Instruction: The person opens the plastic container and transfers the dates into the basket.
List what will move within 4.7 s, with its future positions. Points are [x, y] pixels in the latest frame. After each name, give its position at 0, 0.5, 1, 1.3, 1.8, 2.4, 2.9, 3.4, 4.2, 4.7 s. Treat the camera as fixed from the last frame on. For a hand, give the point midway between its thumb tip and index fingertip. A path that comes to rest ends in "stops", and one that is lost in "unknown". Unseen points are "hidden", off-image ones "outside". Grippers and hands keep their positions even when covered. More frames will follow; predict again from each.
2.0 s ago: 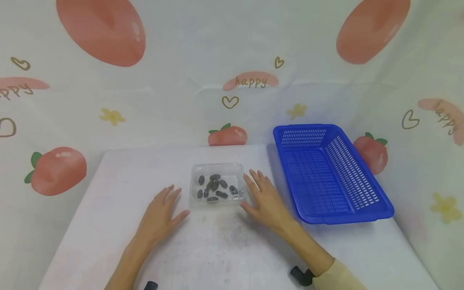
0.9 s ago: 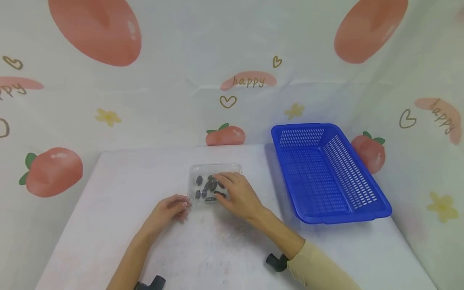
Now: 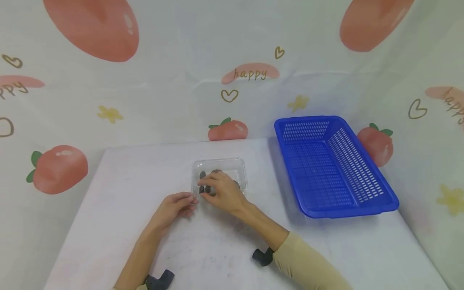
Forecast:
right hand: [197, 190] [195, 196] [192, 199] [191, 199] [191, 198] [191, 191] [190, 187] [190, 180] [191, 175] [189, 162]

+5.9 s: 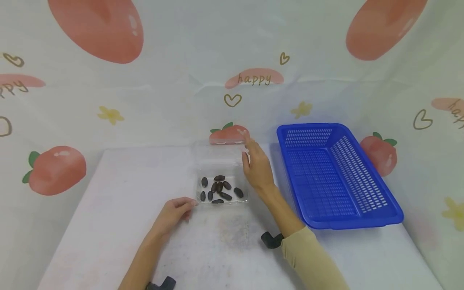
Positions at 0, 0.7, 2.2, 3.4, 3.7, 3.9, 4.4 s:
left hand: [193, 205] [193, 192] stops
right hand: [242, 142] [245, 156] [245, 165] [222, 178] [220, 180] [220, 181] [214, 184]

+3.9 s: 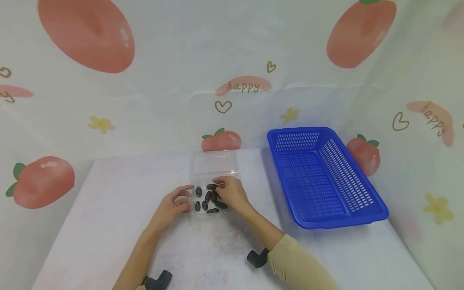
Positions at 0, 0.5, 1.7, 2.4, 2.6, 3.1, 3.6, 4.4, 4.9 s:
dark brown date: [212, 186] [208, 187] [206, 186] [212, 174] [219, 169] [236, 154] [256, 142] [280, 140] [284, 146]
right hand: [213, 186] [208, 189] [206, 189] [213, 174] [219, 168] [236, 154] [258, 141] [283, 139] [287, 146]

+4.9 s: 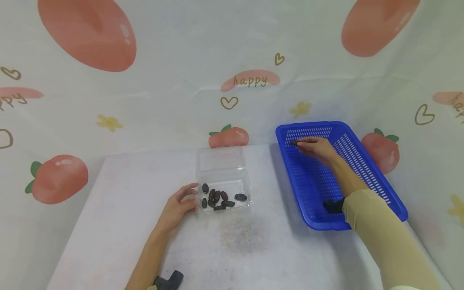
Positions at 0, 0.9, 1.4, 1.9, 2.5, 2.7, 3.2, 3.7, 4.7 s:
dark brown date: [294, 143] [293, 157] stops
right hand: [297, 143] [298, 156] [298, 156] [300, 155] [301, 141] [296, 137] [280, 135] [263, 143] [237, 169]

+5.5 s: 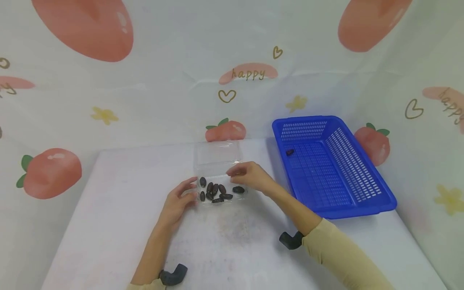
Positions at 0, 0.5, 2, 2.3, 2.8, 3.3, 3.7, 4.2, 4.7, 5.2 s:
dark brown date: [222, 189] [222, 189] [218, 188] [218, 187] [217, 182] [223, 175] [236, 161] [253, 148] [273, 136] [286, 135]
right hand: [227, 178] [218, 182] [215, 191] [215, 190] [212, 182] [222, 174] [235, 160] [254, 148] [275, 135] [287, 134]

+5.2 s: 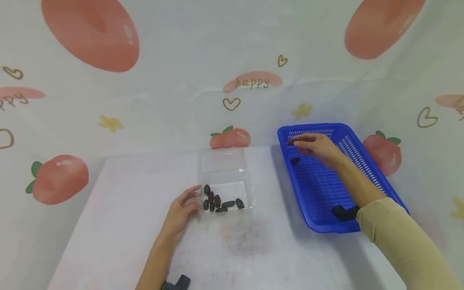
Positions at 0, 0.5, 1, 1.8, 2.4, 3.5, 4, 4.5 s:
dark brown date: [291, 143] [300, 147] [305, 151] [305, 158] [305, 158] [303, 158] [303, 158] hidden
right hand: [293, 141] [303, 146] [308, 150] [310, 157] [310, 157] [294, 140] [278, 143] [257, 154]

